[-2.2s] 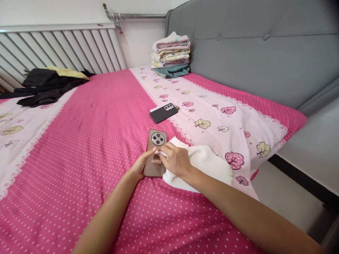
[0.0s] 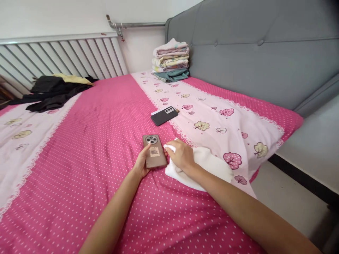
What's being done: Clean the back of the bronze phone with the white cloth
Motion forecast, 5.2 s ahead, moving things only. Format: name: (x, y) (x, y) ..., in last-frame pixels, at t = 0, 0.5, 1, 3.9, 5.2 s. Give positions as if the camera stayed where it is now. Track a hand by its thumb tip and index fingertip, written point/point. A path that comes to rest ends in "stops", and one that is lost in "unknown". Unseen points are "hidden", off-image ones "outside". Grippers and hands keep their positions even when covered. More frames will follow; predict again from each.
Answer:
white cloth: (200, 165) (200, 167) (190, 174) stops
left hand: (152, 144)/(160, 146) (142, 145)/(153, 143) (145, 148)/(152, 148) (141, 152)/(143, 150) (141, 150)/(144, 149)
right hand: (168, 147)/(167, 146) (172, 151)/(173, 139) (198, 160)/(201, 148) (197, 162)/(201, 150) unknown

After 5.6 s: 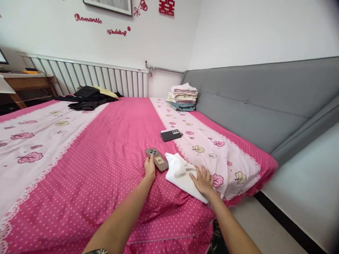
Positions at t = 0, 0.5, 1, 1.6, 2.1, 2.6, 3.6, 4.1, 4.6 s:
bronze phone: (157, 159) (157, 159) (157, 158) (157, 159) (157, 159) (157, 159) (160, 154) stops

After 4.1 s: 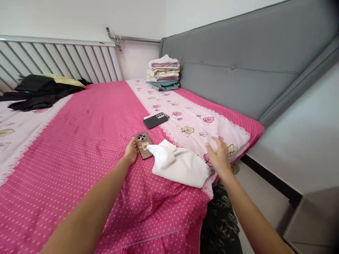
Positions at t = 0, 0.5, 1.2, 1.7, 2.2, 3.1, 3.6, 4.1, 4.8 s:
bronze phone: (144, 145) (144, 146) (130, 145) (126, 146) stops
white cloth: (178, 164) (178, 164) (178, 164) (169, 162) (165, 159) (150, 143) stops
left hand: (134, 138)/(142, 140) (135, 139)/(142, 140) (124, 139)/(126, 140) (119, 138)/(124, 138) (114, 137)/(121, 136) (110, 138)/(115, 136) (110, 138)/(116, 135) (110, 140)/(116, 137) (110, 139)/(118, 137)
right hand: (208, 144)/(211, 138) (227, 149)/(231, 148) (215, 136)/(222, 131) (150, 152)/(151, 152) (147, 163)/(135, 154) (131, 134)/(126, 132) (134, 136)/(131, 135) (130, 146)/(129, 146) (124, 142)/(124, 142)

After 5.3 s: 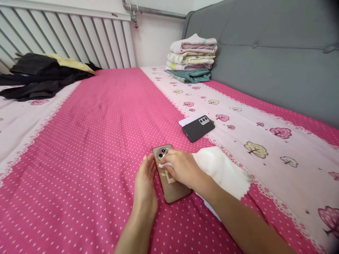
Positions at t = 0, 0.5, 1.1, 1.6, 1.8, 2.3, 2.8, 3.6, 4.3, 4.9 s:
white cloth: (219, 176) (220, 176) (214, 171) (216, 172) (217, 174) (216, 177) (213, 178) stops
right hand: (165, 165)/(162, 164) (176, 150)/(174, 149) (153, 154)/(151, 154) (170, 148)/(166, 149) (176, 149)/(174, 152) (175, 170)/(170, 166) (162, 168)/(161, 167) (163, 169)/(159, 165) stops

